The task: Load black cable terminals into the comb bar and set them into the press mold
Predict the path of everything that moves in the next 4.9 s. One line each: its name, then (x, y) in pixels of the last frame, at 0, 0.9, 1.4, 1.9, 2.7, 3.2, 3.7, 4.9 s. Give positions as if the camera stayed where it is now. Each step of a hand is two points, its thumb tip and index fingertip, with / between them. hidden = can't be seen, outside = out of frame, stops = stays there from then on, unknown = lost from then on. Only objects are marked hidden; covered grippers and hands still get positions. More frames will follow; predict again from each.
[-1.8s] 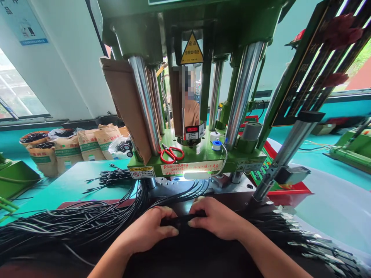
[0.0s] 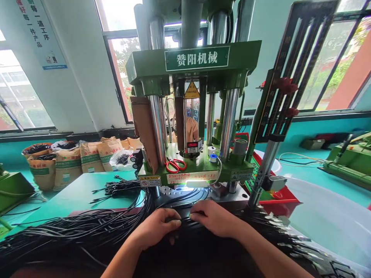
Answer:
bunch of black cables with metal terminals: (185, 219) (186, 218) (187, 217) (195, 224) (259, 266) (228, 250) hidden (228, 266)
left hand: (183, 221)/(181, 229) (184, 220)/(183, 227) (182, 217)/(179, 227) (185, 226)/(180, 231) outside (240, 252)/(239, 257) unknown
right hand: (192, 215)/(193, 221) (192, 218)/(191, 219) (206, 224)/(201, 215) (280, 217)/(270, 214) (234, 225)/(231, 228) (217, 218)/(213, 227) (209, 211)/(208, 206) (249, 242)/(238, 228)

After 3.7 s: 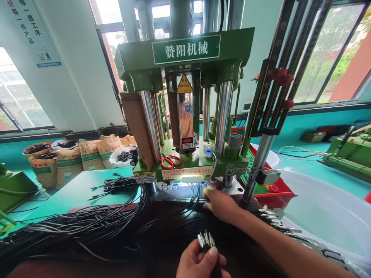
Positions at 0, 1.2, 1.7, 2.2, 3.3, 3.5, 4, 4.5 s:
bunch of black cables with metal terminals: hidden (218, 257) (217, 257) (218, 257) (208, 255) stops
dark metal comb bar: hidden (221, 216) (224, 227) stops
right hand: (204, 205)/(203, 201) (239, 234)/(230, 221) (236, 230)/(224, 223) (235, 232)/(224, 224) (227, 247)/(223, 247) (226, 249)/(222, 248) (224, 247)/(219, 247) (225, 248)/(223, 252)

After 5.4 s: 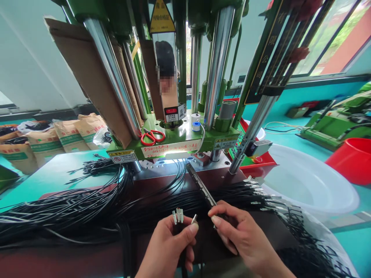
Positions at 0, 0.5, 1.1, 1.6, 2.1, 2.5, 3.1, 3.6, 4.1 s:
bunch of black cables with metal terminals: (180, 228) (190, 225) (193, 227) (192, 225) (187, 226) (189, 227) (181, 225) stops
dark metal comb bar: (209, 198) (209, 205) (207, 210) (206, 209) (209, 210) (208, 212) (213, 213) (211, 213) (209, 215)
left hand: (200, 222)/(195, 226) (208, 220)/(205, 227) (211, 224)/(209, 237) (210, 222)/(206, 230) (204, 217)/(201, 220) (208, 220)/(204, 229) (198, 219)/(196, 216) (200, 217)/(196, 219) (200, 214)/(197, 227)
right hand: (212, 217)/(211, 218) (220, 206)/(211, 197) (217, 210)/(208, 202) (217, 211)/(207, 203) (218, 211)/(208, 205) (217, 213)/(207, 206) (221, 214)/(211, 207) (222, 216)/(211, 209) (220, 217)/(209, 211)

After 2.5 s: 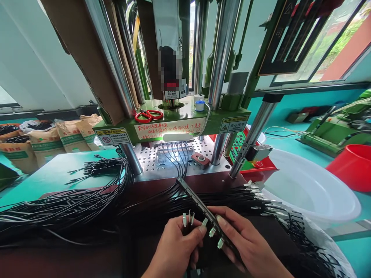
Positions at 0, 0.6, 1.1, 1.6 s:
bunch of black cables with metal terminals: (189, 230) (181, 227) stops
left hand: (208, 224)/(204, 233) (198, 222)/(197, 219) (201, 220)/(196, 222) (200, 217)/(197, 231)

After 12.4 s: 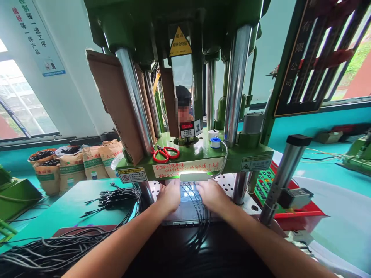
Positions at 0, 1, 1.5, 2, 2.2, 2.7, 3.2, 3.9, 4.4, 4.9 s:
bunch of black cables with metal terminals: (202, 224) (189, 242) (194, 235) (194, 235) (197, 227) (195, 228) (201, 223) stops
left hand: (182, 184)/(180, 179) (177, 192)/(180, 186) (178, 194)/(185, 182) (180, 190)/(186, 183) (181, 188)/(187, 184) (184, 189)/(190, 184) (190, 189)/(197, 181) (194, 187)/(197, 181) (196, 188)/(199, 184) (182, 192)/(186, 185)
right hand: (198, 185)/(196, 187) (176, 190)/(180, 188) (189, 186)/(188, 185) (184, 187)/(184, 188) (193, 186)/(191, 187) (191, 185)/(190, 187) (199, 185)/(197, 184) unknown

